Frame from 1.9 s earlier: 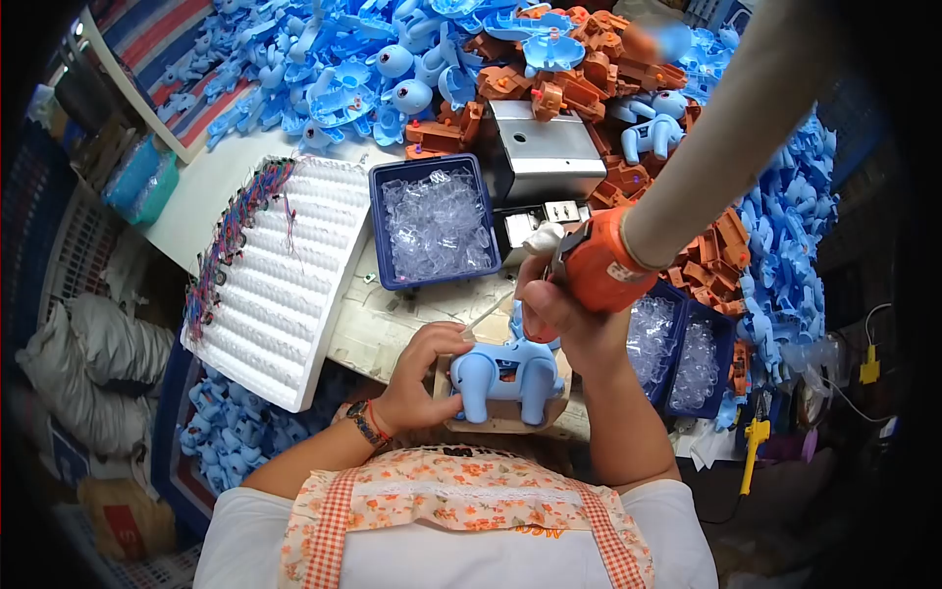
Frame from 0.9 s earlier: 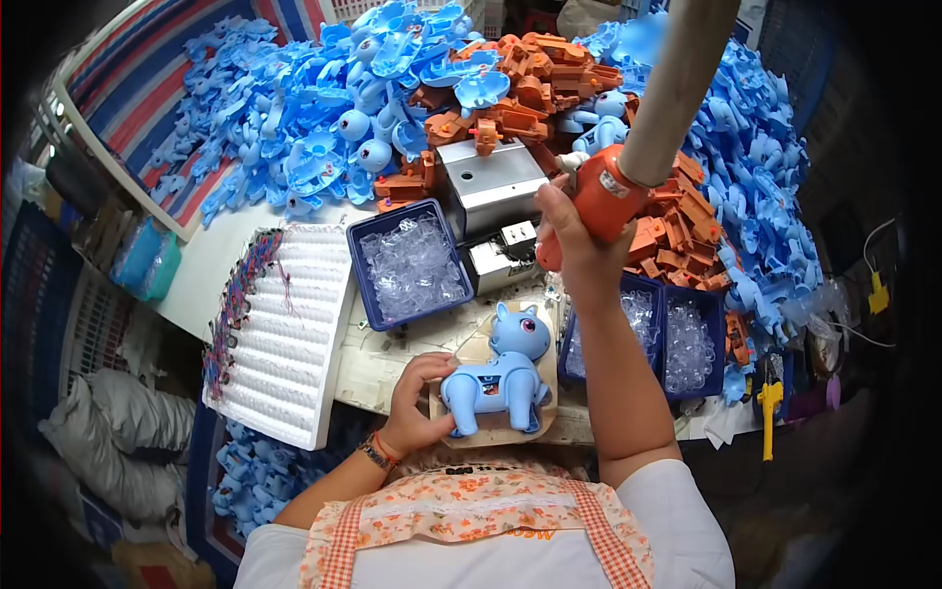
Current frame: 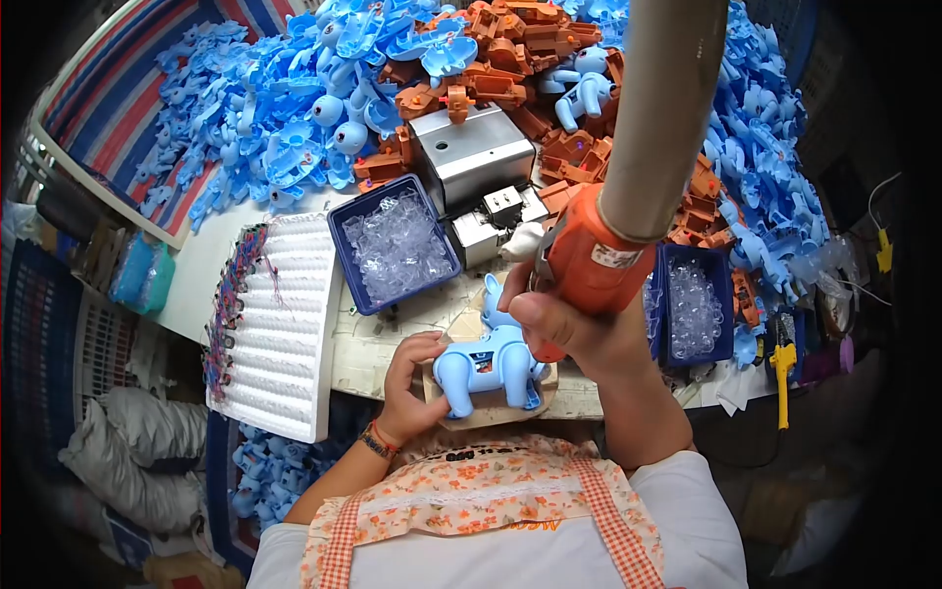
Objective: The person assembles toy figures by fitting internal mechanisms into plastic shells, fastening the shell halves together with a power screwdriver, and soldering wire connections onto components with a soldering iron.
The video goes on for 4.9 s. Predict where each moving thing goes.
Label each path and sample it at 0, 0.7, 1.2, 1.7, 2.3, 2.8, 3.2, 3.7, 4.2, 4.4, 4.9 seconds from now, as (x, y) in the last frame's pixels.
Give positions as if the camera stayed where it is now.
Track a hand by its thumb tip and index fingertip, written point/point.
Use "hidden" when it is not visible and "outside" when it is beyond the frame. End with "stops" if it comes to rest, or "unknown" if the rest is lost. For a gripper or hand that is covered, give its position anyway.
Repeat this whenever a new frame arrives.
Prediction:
orange power screwdriver: (584, 268) (562, 308) (607, 192) (542, 154) (419, 257) (494, 173) (540, 155) (559, 161) stops
right hand: (506, 307)/(516, 256) (484, 360)/(514, 273) (535, 208)/(533, 165) (484, 155)/(491, 142) (357, 308)/(358, 251) (425, 196)/(429, 163) (493, 152)/(503, 141) (509, 143)/(518, 142) (508, 142)/(514, 141) (515, 136)/(521, 133) (515, 139)/(519, 140)

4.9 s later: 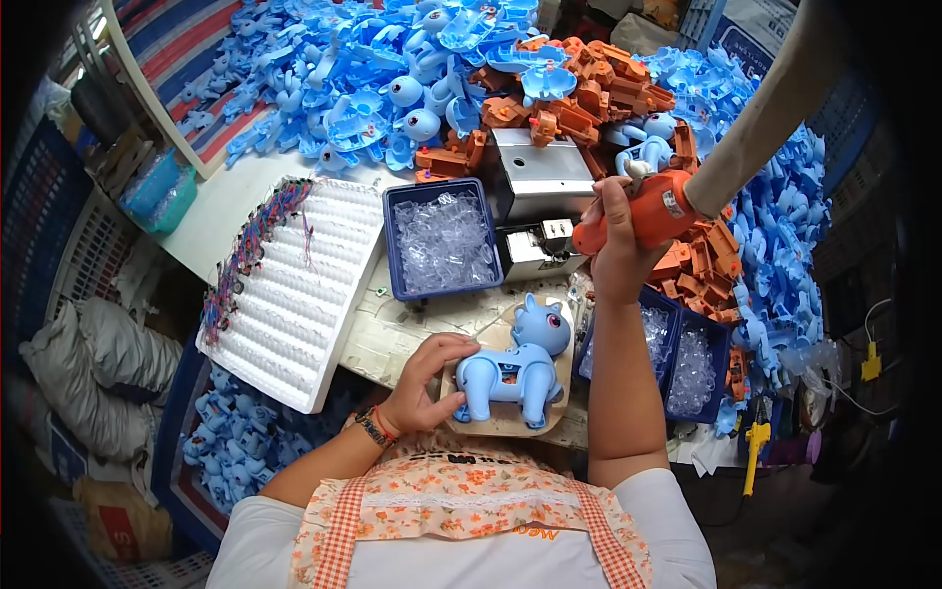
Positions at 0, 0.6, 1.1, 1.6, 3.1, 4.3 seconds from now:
orange power screwdriver: (642, 214) (642, 214) (645, 218) (647, 217) (629, 197) (643, 199)

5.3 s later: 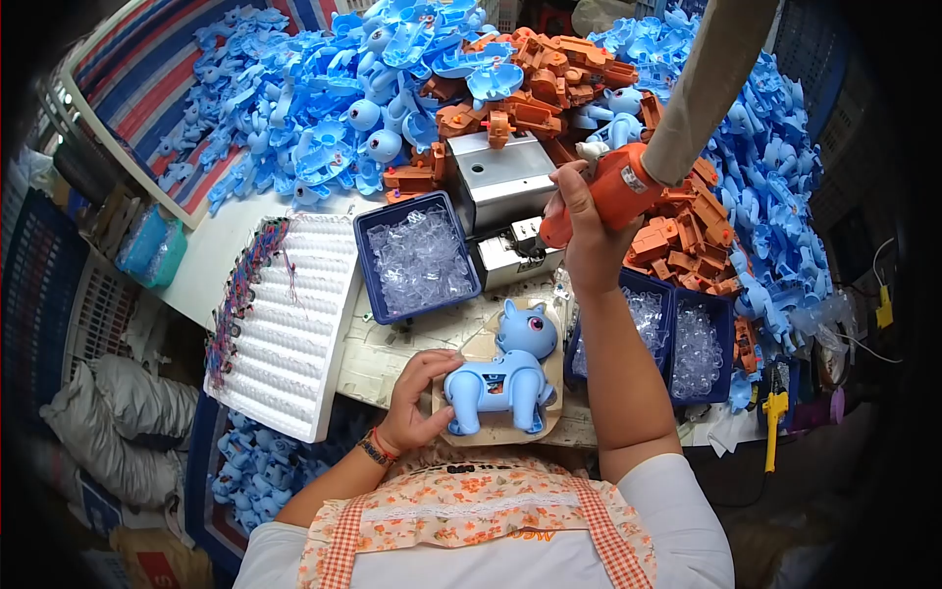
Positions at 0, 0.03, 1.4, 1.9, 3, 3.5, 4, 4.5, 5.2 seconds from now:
blue toy pony: hidden hidden (501, 375) hidden (505, 375) (479, 367) stops
orange power screwdriver: (606, 191) (606, 193) (484, 241) (469, 211) (545, 166) stops
beige pony-shaped holding mold: (500, 390) (500, 390) (500, 390) (500, 390) (500, 390) (480, 377) stops
right hand: (559, 172)/(566, 171) (559, 172)/(566, 171) (443, 270)/(451, 241) (436, 261)/(439, 223) (554, 423)/(576, 396) (509, 428)/(535, 390) (557, 327)/(560, 323) (559, 327)/(561, 322) (562, 315)/(561, 308)

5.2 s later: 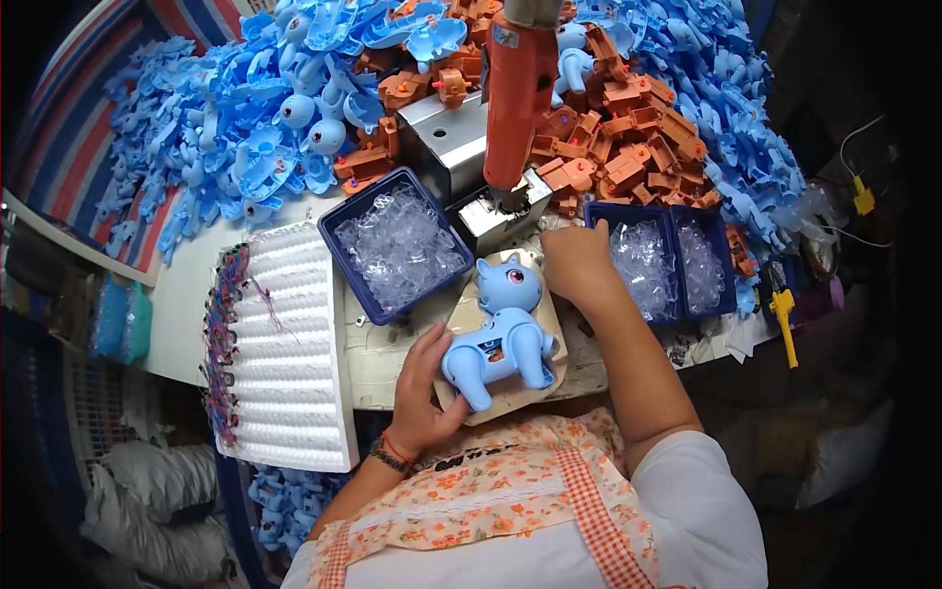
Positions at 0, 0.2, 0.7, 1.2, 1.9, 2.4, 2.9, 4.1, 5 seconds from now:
orange power screwdriver: (515, 100) (515, 100) (515, 100) (515, 100) (515, 100) (515, 100) (554, 109) (492, 301) (610, 131)
thin metal tool: hidden hidden (554, 221) (535, 217) (582, 252) hidden hidden hidden hidden
left hand: (466, 393)/(450, 336) (468, 390)/(449, 333) (495, 378)/(462, 322) (488, 378)/(463, 324) (497, 386)/(466, 324) (507, 415)/(471, 328) (517, 414)/(478, 326) (512, 391)/(472, 326) (449, 333)/(433, 305)
right hand: (559, 263)/(555, 256) (554, 259)/(553, 248) (574, 233)/(569, 218) (553, 234)/(546, 221) (600, 278)/(592, 254) (570, 261)/(580, 191) (502, 99)/(523, 54) (418, 390)/(415, 322) (541, 166)/(530, 121)

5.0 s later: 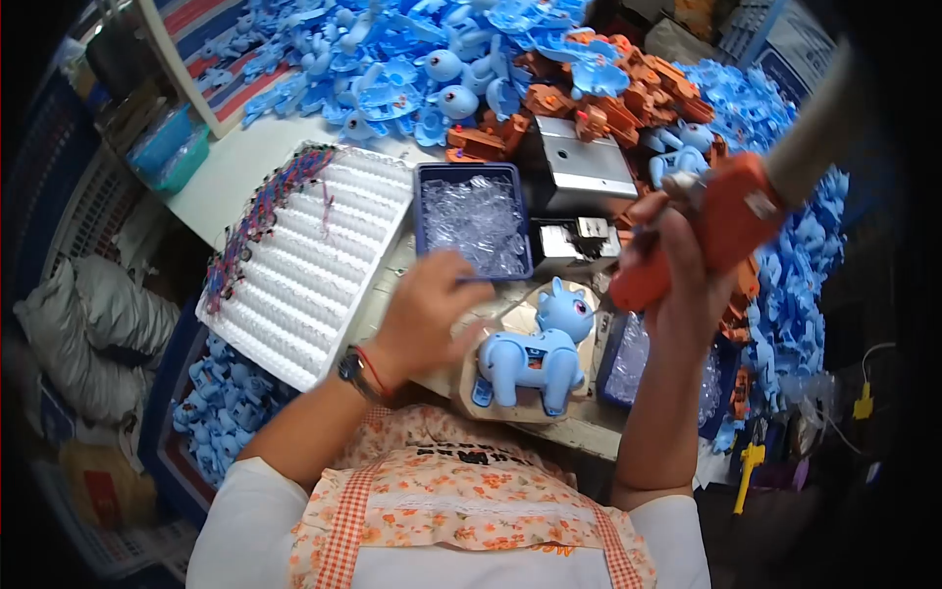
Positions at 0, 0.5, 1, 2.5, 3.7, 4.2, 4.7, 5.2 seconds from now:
blue toy pony: (536, 350) (536, 350) (536, 350) (536, 350) (536, 350) (543, 341) (541, 343) (551, 338)
orange power screwdriver: (706, 228) (729, 246) (603, 132) stops
small clear plastic piece: hidden hidden (474, 228) (536, 349) (530, 350) hidden hidden hidden
left hand: (485, 322)/(485, 291) (457, 233)/(460, 228) (466, 241)/(481, 230) (531, 358)/(535, 348) (526, 355)/(531, 342) (525, 358)/(533, 346) (524, 384)/(536, 344) (522, 393)/(539, 349)
right hand: (660, 220)/(663, 185) (667, 303)/(697, 253) (643, 351)/(648, 342) (559, 366)/(566, 346) (543, 363)/(557, 348) (547, 365)/(555, 351) (543, 371)/(548, 352) (543, 378)/(547, 364)

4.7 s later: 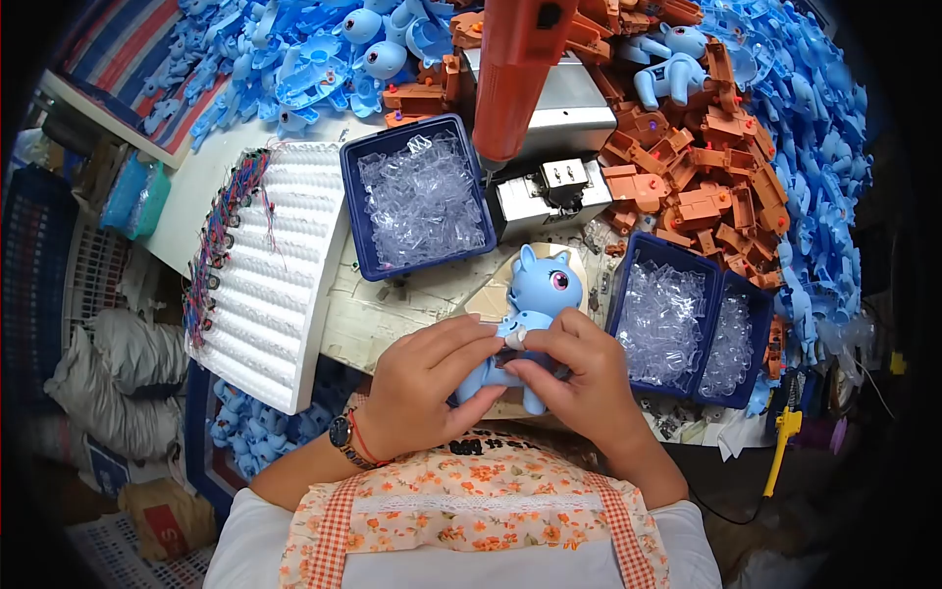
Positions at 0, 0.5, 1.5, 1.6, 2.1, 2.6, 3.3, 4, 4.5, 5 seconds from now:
blue toy pony: (518, 327) (530, 318) (349, 307) (358, 318) (395, 326) (384, 328) (414, 380) (385, 462) (324, 475) hidden
left hand: (493, 386)/(499, 341) (492, 398)/(503, 347) (336, 355)/(353, 318) (349, 367)/(358, 331) (384, 377)/(390, 333) (382, 386)/(394, 354) (397, 463)/(383, 344) (379, 455)/(357, 412) (323, 500)/(294, 450) (217, 385)/(201, 344)
right hand: (516, 368)/(519, 345) (516, 376)/(518, 361) (623, 339)/(610, 311) (576, 363)/(560, 337) (449, 416)/(434, 371) (412, 412)/(414, 392) (405, 463)/(422, 366) (436, 525)/(402, 456) (413, 492)/(379, 444) (470, 457)/(465, 442)

